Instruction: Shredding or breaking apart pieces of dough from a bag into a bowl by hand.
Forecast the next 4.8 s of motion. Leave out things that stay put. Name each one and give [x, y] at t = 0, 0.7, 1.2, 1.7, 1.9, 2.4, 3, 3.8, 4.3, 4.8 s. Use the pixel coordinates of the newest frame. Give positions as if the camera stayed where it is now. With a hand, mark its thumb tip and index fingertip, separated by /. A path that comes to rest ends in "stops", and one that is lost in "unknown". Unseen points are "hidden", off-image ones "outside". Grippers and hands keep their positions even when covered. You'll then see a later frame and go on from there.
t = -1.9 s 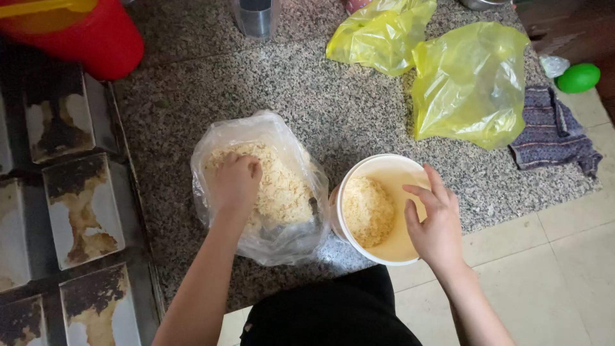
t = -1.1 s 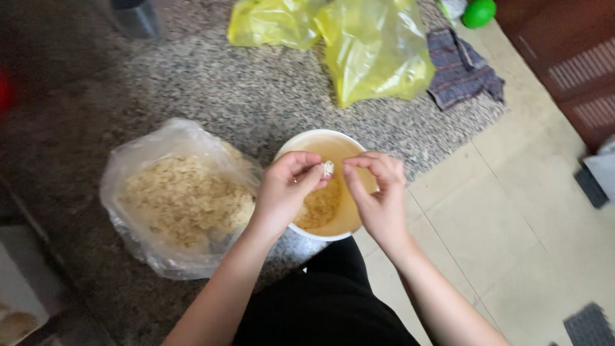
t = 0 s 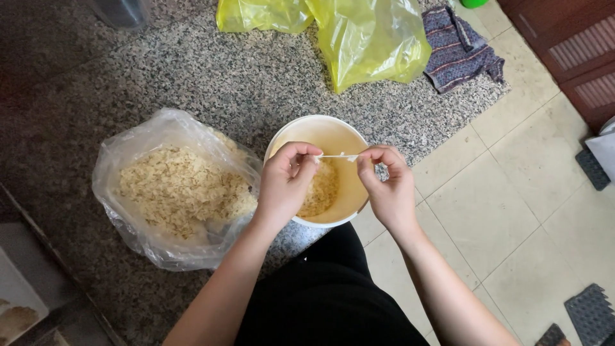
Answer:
left hand: [311, 161]/[317, 155] [322, 161]/[315, 144] [323, 159]/[317, 141] [323, 161]/[317, 141] [322, 161]/[317, 142] [323, 161]/[317, 141] [323, 161]/[319, 141] [321, 158]/[317, 140] [318, 161]/[317, 136] [318, 161]/[312, 126]
right hand: [360, 159]/[359, 157] [329, 161]/[331, 162] [341, 158]/[342, 156] [357, 151]/[358, 155] [339, 162]/[342, 156] [347, 157]/[350, 150] [344, 157]/[347, 152] [328, 163]/[331, 159] [327, 158]/[332, 153] [329, 154]/[335, 157]

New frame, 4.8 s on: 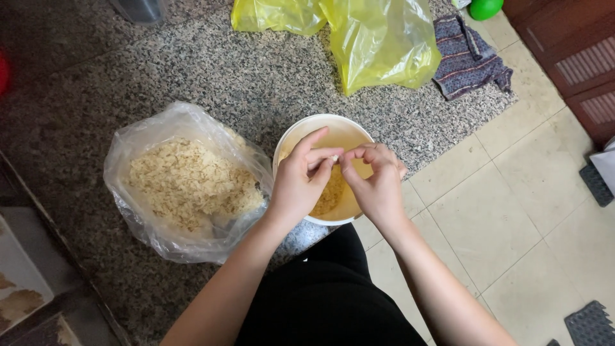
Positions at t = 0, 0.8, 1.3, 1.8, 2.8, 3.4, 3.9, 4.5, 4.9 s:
left hand: [329, 163]/[328, 128] [327, 162]/[320, 128] [332, 158]/[332, 149] [332, 160]/[334, 156] [332, 161]/[333, 157] [332, 162]/[335, 157] [333, 162]/[335, 158] [337, 164]/[343, 158] [345, 177]/[344, 164]
right hand: [340, 159]/[346, 162] [337, 165]/[342, 162] [348, 159]/[348, 157] [339, 162]/[343, 161] [355, 156]/[356, 157] [352, 159]/[352, 158] [350, 160]/[350, 160] [360, 157]/[355, 149] [363, 148]/[354, 149]

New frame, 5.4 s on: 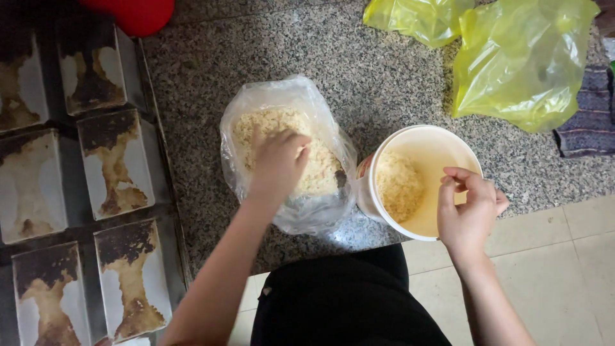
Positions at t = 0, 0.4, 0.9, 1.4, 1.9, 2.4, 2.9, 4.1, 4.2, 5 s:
stringy pale dough clump: hidden hidden [268, 153] [298, 151] [401, 179] [417, 179] [420, 186] [431, 178] [430, 176] [415, 180]
left hand: [308, 153]/[310, 142] [296, 163]/[294, 162] [266, 148]/[265, 142] [300, 134]/[298, 127] [413, 161]/[420, 162] [423, 164]/[430, 169] [446, 176]/[442, 178] [434, 181]/[432, 179] [430, 178]/[428, 178] [433, 156]/[434, 164]
right hand: [451, 181]/[444, 173] [447, 181]/[441, 177] [445, 181]/[438, 179] [443, 180]/[438, 176] [434, 171]/[430, 158] [453, 167]/[446, 168] [444, 170]/[441, 169] [448, 181]/[444, 182] [456, 181]/[451, 180] [442, 179]/[443, 173]

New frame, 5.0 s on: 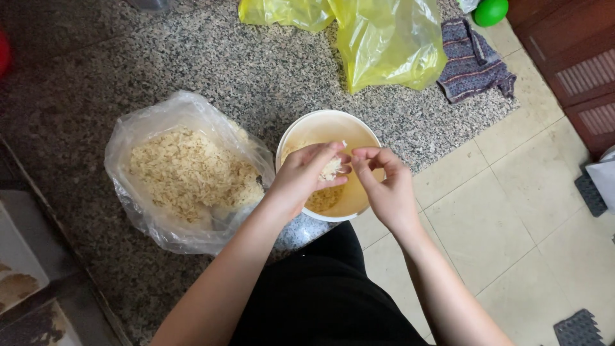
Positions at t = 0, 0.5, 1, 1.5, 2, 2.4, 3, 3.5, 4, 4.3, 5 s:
stringy pale dough clump: [331, 169] [336, 170] [334, 174] [333, 173] [337, 171] [337, 171] [332, 167] [327, 170] [338, 169] [338, 165] [340, 158]
left hand: [337, 142]/[344, 147] [347, 169]/[348, 149] [343, 163]/[346, 154] [336, 156]/[343, 148] [344, 168]/[343, 148] [346, 170]/[342, 145] [346, 169]/[342, 144] [353, 166]/[353, 163] [347, 163]/[347, 159] [350, 166]/[348, 162] [343, 155]/[341, 156]
right hand: [355, 160]/[355, 153] [354, 159]/[352, 159] [377, 151]/[372, 154] [367, 154]/[366, 155] [366, 151]/[368, 154] [351, 159]/[348, 151] [370, 150]/[367, 150] [356, 161]/[355, 160] [358, 166]/[356, 167] [356, 166]/[356, 166] [376, 159]/[373, 157]

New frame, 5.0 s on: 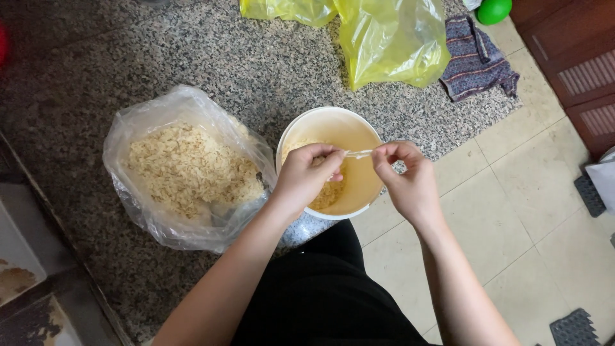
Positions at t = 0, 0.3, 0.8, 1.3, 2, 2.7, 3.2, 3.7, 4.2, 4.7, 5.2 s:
stringy pale dough clump: [341, 156] [332, 172] [334, 175] [340, 169] [333, 163] [335, 164] [336, 162] [338, 162] [342, 161] stops
left hand: [344, 153]/[342, 153] [335, 141]/[344, 154] [339, 154]/[339, 142] [346, 165]/[347, 156] [345, 167]/[346, 148] [343, 174]/[342, 141] [343, 171]/[342, 141] [342, 167]/[345, 148] [340, 165]/[344, 146] stops
right hand: [377, 157]/[375, 155] [350, 162]/[353, 150] [344, 169]/[347, 168] [371, 152]/[367, 151] [374, 153]/[369, 153] [361, 158]/[363, 157] [367, 155]/[368, 157] [354, 158]/[354, 158] [372, 148]/[371, 148] [352, 162]/[352, 157] [367, 160]/[368, 151]

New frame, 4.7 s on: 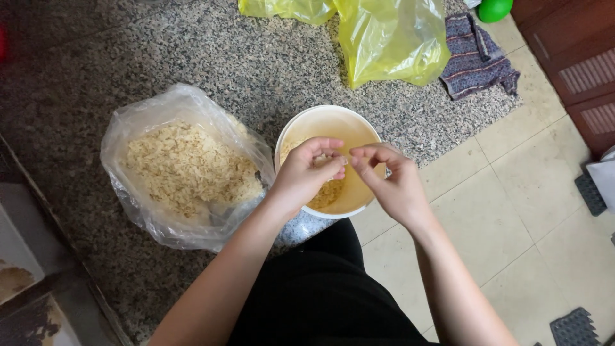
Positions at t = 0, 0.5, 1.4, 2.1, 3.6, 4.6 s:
stringy pale dough clump: [338, 161] [343, 158] [349, 155] [347, 156] [351, 159] [362, 157]
left hand: [340, 163]/[342, 146] [341, 160]/[341, 145] [347, 161]/[347, 155] [344, 162]/[345, 158] [347, 167]/[346, 164] [344, 162]/[343, 159]
right hand: [352, 161]/[352, 156] [367, 159]/[368, 150] [360, 157]/[358, 159] [351, 160]/[353, 159] [359, 159]/[360, 161] [363, 160]/[361, 159]

